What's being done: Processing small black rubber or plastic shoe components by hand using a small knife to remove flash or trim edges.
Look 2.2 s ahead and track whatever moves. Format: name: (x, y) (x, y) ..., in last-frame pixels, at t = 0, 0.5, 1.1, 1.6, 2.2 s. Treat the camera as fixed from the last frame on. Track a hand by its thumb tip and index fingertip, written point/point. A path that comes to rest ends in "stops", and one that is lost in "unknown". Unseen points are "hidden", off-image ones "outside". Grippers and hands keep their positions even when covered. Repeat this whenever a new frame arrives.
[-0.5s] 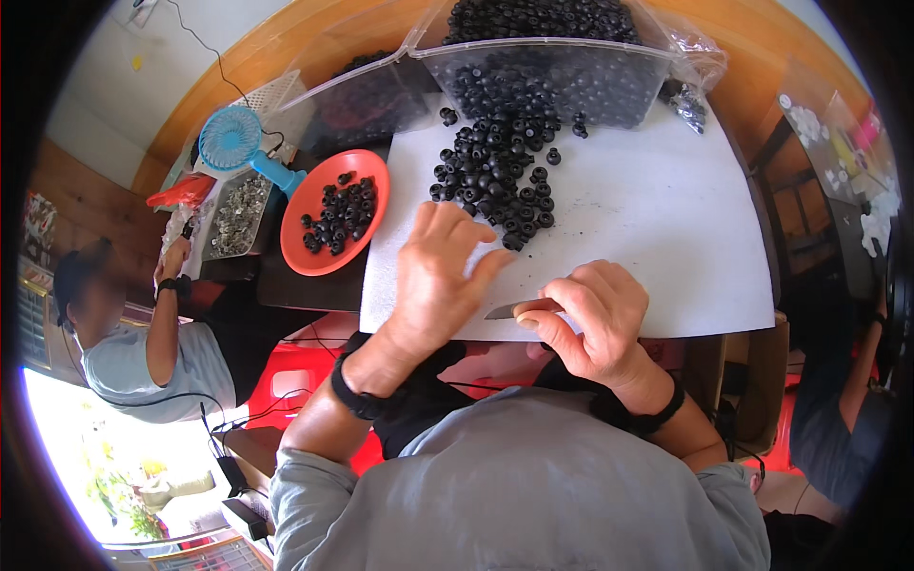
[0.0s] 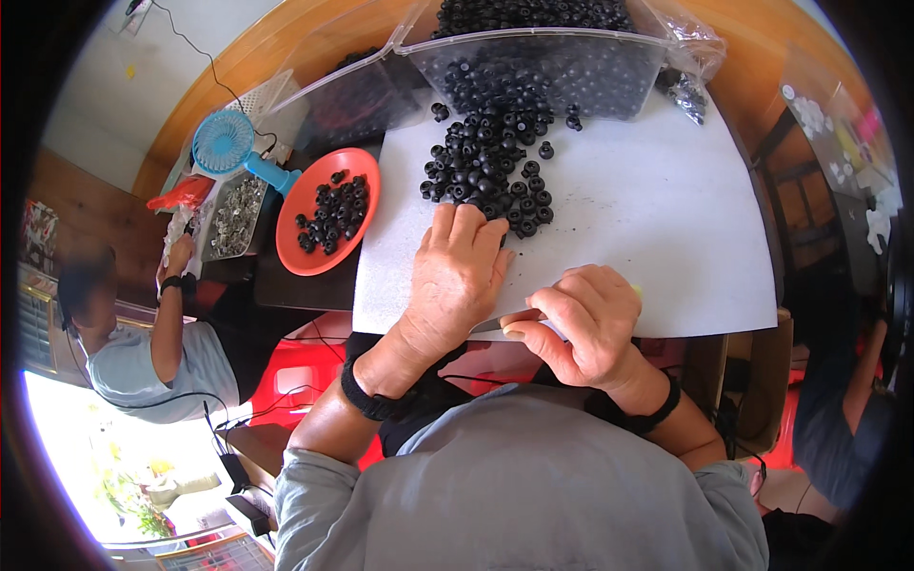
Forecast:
small trimming knife: (506, 321) (500, 315) (540, 267) (527, 252) (520, 261)
left hand: (494, 253)/(500, 230) (466, 267)/(479, 243) (487, 275)/(500, 248) (480, 270)/(498, 244) (479, 273)/(500, 248)
right hand: (508, 321)/(539, 306) (509, 314)/(540, 301) (533, 270)/(570, 273) (526, 262)/(563, 267) (517, 266)/(556, 273)

